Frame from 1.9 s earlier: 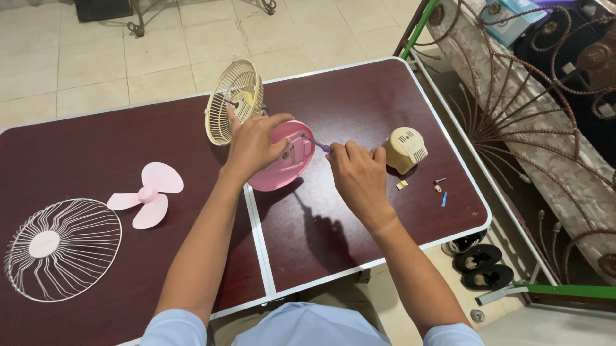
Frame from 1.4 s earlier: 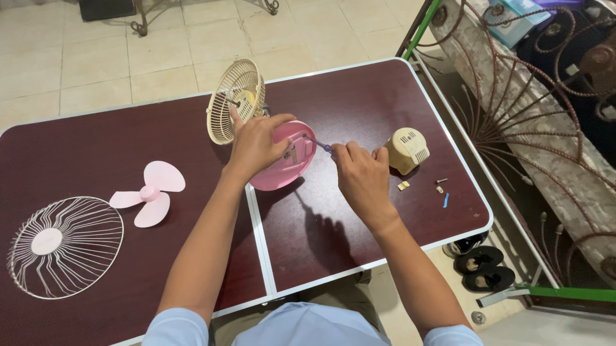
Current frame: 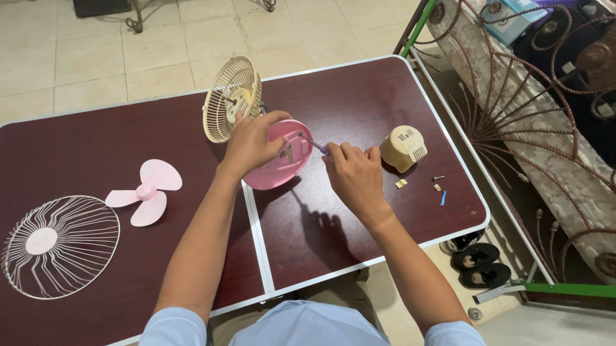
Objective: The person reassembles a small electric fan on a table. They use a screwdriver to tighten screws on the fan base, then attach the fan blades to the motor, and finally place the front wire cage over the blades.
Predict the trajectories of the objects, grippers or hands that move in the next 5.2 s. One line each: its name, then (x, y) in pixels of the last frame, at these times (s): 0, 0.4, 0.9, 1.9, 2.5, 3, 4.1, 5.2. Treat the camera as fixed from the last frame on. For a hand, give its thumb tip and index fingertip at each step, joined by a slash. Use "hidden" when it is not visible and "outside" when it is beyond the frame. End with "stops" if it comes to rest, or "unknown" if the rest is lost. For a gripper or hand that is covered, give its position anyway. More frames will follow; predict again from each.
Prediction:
small fan body with pink base and cream rear cage: (278, 132) (279, 133) (278, 133) (270, 142) (263, 140) stops
purple-handled screwdriver: (324, 150) (322, 151) (322, 151) (321, 161) (340, 151) (335, 159) hidden hidden
left hand: (284, 140)/(290, 121) (287, 141)/(291, 123) (287, 142)/(291, 124) (282, 154)/(284, 134) (280, 168)/(282, 149) (266, 179)/(266, 153) (253, 195)/(254, 174) (259, 194)/(258, 171)
right hand: (324, 158)/(330, 151) (320, 157)/(326, 153) (320, 155)/(327, 156) (324, 165)/(328, 160) (345, 168)/(340, 155) (339, 175)/(334, 166) (266, 153)/(267, 153) (288, 130)/(285, 133)

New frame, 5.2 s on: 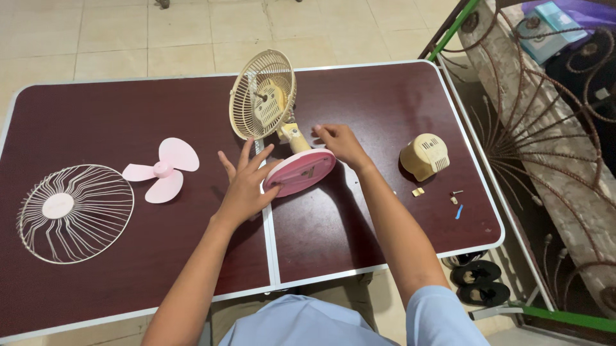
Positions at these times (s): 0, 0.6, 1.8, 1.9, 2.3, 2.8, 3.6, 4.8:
small fan body with pink base and cream rear cage: (292, 137) (295, 136) (299, 134) (300, 134) (298, 136) (298, 136) (298, 134) (294, 117)
small screw: (356, 183) hidden (336, 182) (333, 182) (322, 180) (321, 175) (324, 171) (336, 153)
left hand: (281, 189)/(284, 165) (306, 191)/(301, 155) (299, 180)/(288, 142) (293, 183)/(282, 146) (292, 185)/(289, 166) (292, 183)/(289, 167) (295, 178)/(291, 163) (296, 153)/(287, 142)
right hand: (316, 127)/(312, 129) (359, 174)/(360, 166) (340, 184)/(338, 179) (336, 185)/(334, 180) (324, 186)/(322, 180) (321, 181)/(319, 175) (324, 176)/(325, 169) (332, 156)/(338, 153)

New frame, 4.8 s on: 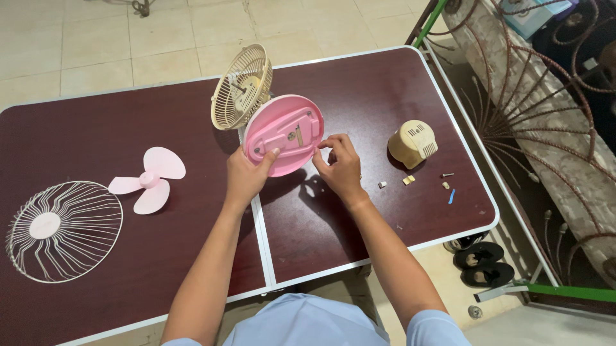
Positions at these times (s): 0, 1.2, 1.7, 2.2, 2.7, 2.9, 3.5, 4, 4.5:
right hand: (314, 151)/(320, 147) (312, 154)/(313, 145) (309, 156)/(309, 145) (342, 158)/(346, 143) (350, 168)/(353, 161) (358, 161)/(361, 153) (352, 175)/(349, 161) stops

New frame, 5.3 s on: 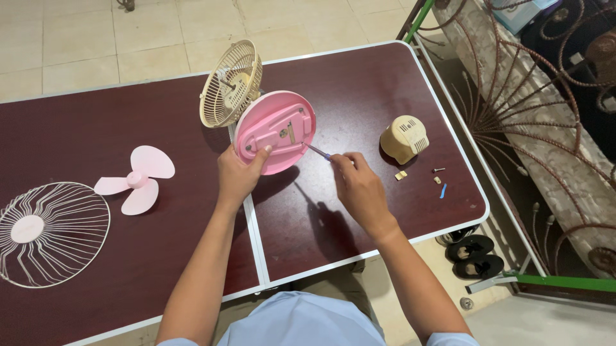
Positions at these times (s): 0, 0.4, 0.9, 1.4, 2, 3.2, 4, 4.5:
purple-handled screwdriver: (327, 157) (323, 156) (323, 164) (321, 163) stops
right hand: (333, 167)/(334, 158) (324, 163)/(328, 158) (324, 171)/(329, 164) (320, 171)/(328, 165) (319, 169)/(329, 169) (320, 173)/(332, 162) (316, 171)/(326, 168) (315, 173)/(325, 166)

